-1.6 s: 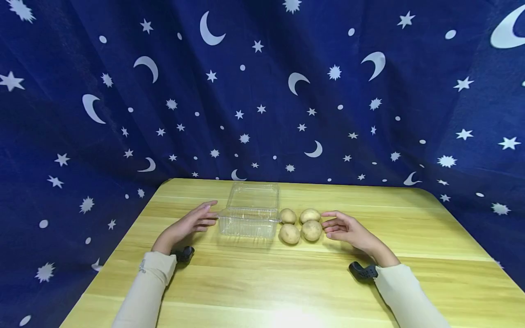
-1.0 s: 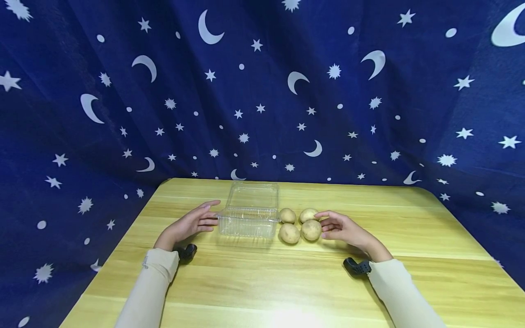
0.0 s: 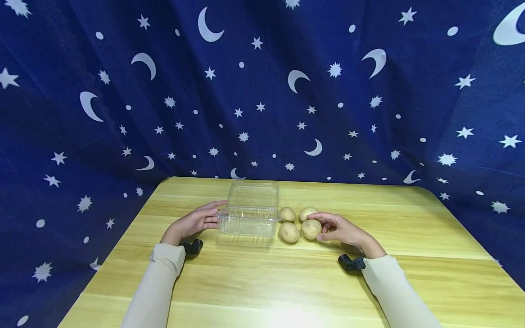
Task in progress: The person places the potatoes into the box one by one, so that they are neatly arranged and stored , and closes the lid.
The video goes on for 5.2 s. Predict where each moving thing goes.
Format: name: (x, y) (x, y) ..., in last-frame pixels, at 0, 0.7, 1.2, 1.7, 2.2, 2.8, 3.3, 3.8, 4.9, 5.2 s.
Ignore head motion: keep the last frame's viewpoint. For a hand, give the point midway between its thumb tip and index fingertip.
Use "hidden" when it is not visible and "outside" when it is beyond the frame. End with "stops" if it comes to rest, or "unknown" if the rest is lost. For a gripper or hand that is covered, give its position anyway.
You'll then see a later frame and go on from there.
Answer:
yellow potato: (311, 229) (312, 229) (313, 229) (314, 227) (314, 225) (307, 224) (302, 225) (295, 223) (283, 219) (280, 219)
left hand: (226, 208) (227, 212) (227, 216) (228, 220) stops
right hand: (320, 231) (320, 232) (320, 231) (322, 230) (321, 228) (314, 226) (309, 227) (302, 227) (290, 221) (287, 220)

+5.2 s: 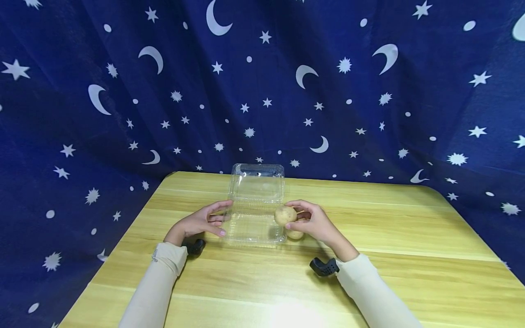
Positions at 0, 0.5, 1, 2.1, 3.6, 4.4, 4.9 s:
yellow potato: (285, 216) (280, 214) (273, 214) (259, 215) (242, 224) (239, 229) (237, 231)
right hand: (293, 217) (287, 216) (279, 215) (264, 217) (247, 226) (244, 233) (243, 233)

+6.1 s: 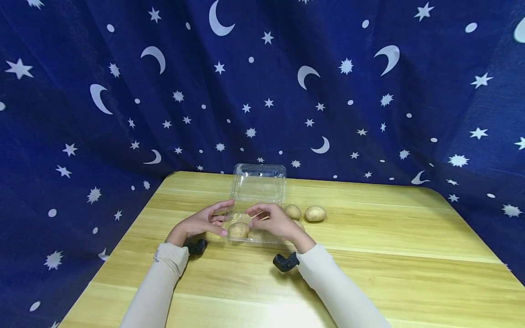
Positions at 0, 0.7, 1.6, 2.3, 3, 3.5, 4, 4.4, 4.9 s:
right hand: (253, 221) (267, 219) (283, 223) (297, 215) (309, 208) (319, 204) (326, 203) (327, 205) (325, 211)

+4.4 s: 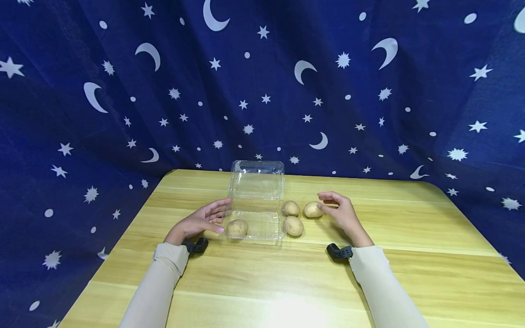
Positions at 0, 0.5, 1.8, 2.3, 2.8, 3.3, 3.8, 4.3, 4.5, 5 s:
yellow potato: (313, 210) (314, 209) (314, 210) (314, 207) (309, 205) (303, 205) (296, 205) (289, 208) (287, 207) (279, 208)
right hand: (325, 201) (323, 207) (322, 210) (322, 207) (318, 204) (311, 205) (304, 205) (296, 208) (293, 208) (286, 208)

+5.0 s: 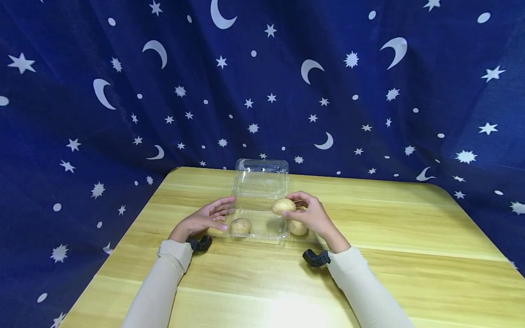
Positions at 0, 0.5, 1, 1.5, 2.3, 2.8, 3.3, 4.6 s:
yellow potato: (284, 208) (279, 208) (275, 206) (268, 205) (259, 203) (254, 205) (251, 207) (244, 211)
right hand: (290, 208) (286, 207) (281, 206) (274, 206) (266, 204) (261, 206) (257, 208) (251, 211)

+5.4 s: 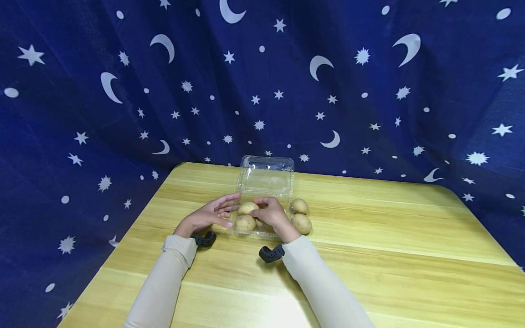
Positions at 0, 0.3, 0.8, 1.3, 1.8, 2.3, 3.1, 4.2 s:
right hand: (257, 210) (258, 211) (262, 208) (266, 210) (274, 213) (283, 218) (297, 218) (310, 216)

